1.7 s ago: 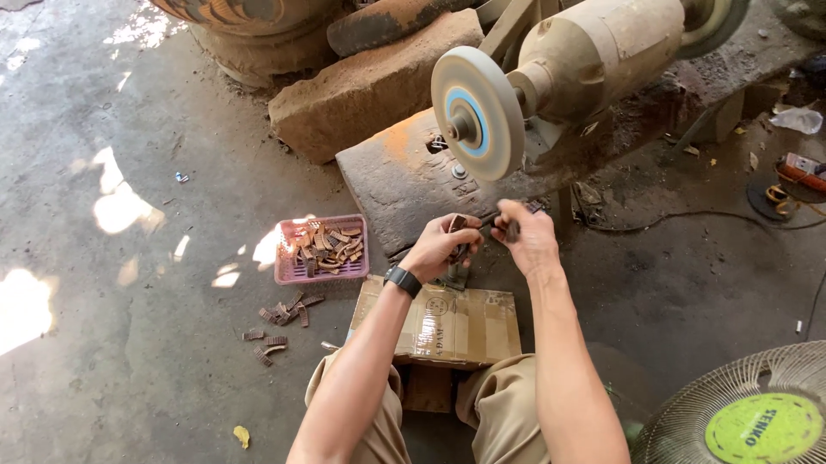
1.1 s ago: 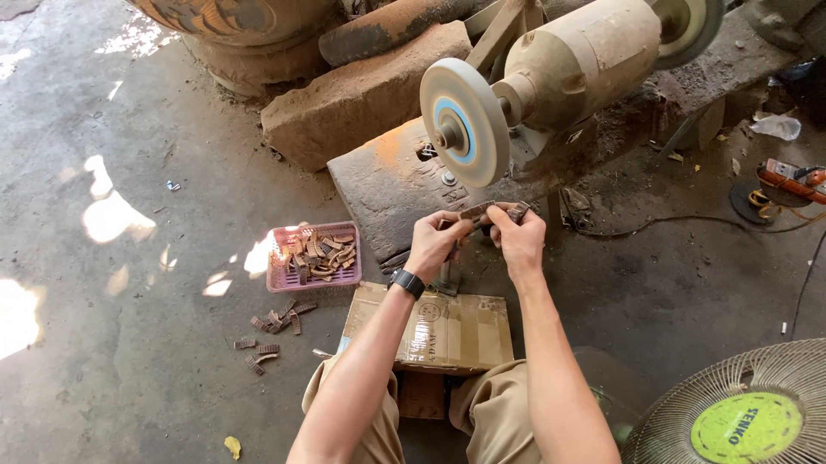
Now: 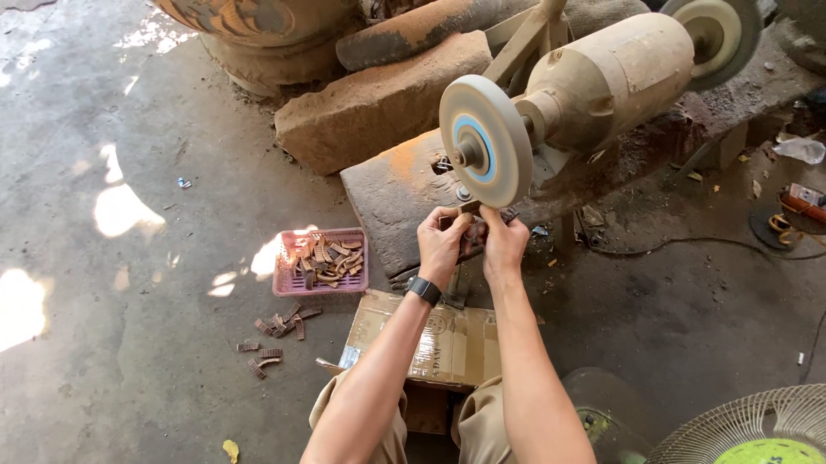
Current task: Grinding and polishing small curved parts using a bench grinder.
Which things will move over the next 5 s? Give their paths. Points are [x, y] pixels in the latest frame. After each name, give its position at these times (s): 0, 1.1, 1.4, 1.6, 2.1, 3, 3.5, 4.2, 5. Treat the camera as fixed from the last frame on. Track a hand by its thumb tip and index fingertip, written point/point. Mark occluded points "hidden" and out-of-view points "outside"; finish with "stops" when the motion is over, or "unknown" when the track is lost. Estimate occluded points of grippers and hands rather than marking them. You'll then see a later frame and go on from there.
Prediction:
small curved ridged brown piece: [471, 206] [479, 211] [474, 209] [476, 212] [477, 216] [488, 211] [475, 209] [481, 211] [483, 211]
left hand: [467, 214]/[464, 216] [481, 212]/[474, 218] [471, 217]/[464, 220] [472, 221]/[463, 224] [478, 236]/[465, 228] [478, 210]/[476, 215] [465, 218]/[456, 220] [482, 217]/[472, 221] [483, 216]/[473, 220]

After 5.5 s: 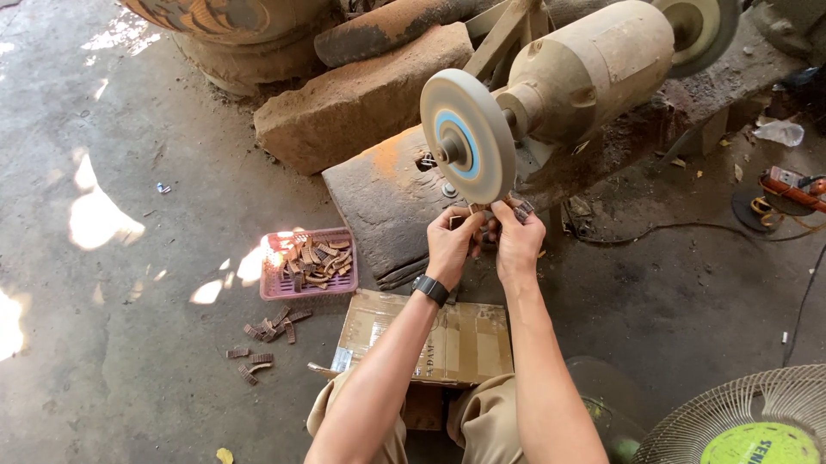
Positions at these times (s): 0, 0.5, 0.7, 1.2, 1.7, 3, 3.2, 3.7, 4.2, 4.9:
small curved ridged brown piece: [479, 208] [451, 241] hidden hidden hidden hidden hidden hidden hidden hidden
small curved ridged brown piece: hidden hidden [473, 240] [487, 212] [468, 207] [466, 205] [482, 204] [479, 204] [470, 207] [472, 218]
handful of curved brown pieces: [520, 210] [507, 232] [490, 242] [523, 219] [504, 211] [500, 210] [520, 206] [515, 206] [500, 213] [494, 221]
left hand: [479, 214]/[476, 217] [466, 257]/[460, 222] [474, 270]/[478, 234] [474, 223]/[475, 224] [458, 207]/[458, 216] [458, 214]/[449, 215] [478, 206]/[473, 212] [476, 208]/[469, 214] [464, 218]/[457, 224] [466, 224]/[466, 212]
right hand: [497, 202]/[495, 197] [509, 203]/[508, 211] [467, 253]/[470, 254] [501, 214]/[499, 215] [481, 200]/[483, 207] [477, 210]/[475, 204] [495, 205]/[493, 190] [490, 205]/[488, 194] [476, 216]/[475, 204] [470, 228]/[469, 223]

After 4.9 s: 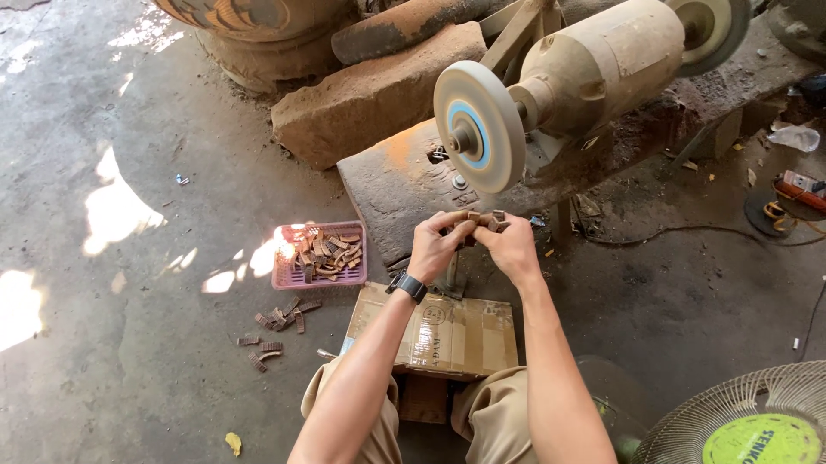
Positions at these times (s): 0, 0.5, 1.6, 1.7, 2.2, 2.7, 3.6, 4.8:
handful of curved brown pieces: [497, 222] [523, 218] [512, 212] [509, 213] [507, 212] [500, 229] [516, 217] [498, 211]
left hand: [470, 224]/[470, 212] [478, 210]/[478, 213] [475, 216]/[466, 220] [471, 218]/[463, 222] [471, 215]/[464, 221] [480, 232]/[473, 234] [470, 218]/[470, 218] [460, 212]/[457, 213]
right hand: [473, 228]/[473, 224] [502, 208]/[503, 206] [488, 212]/[489, 203] [484, 214]/[483, 203] [483, 214]/[483, 199] [487, 211]/[482, 209] [497, 211]/[497, 211] [477, 205]/[478, 203]

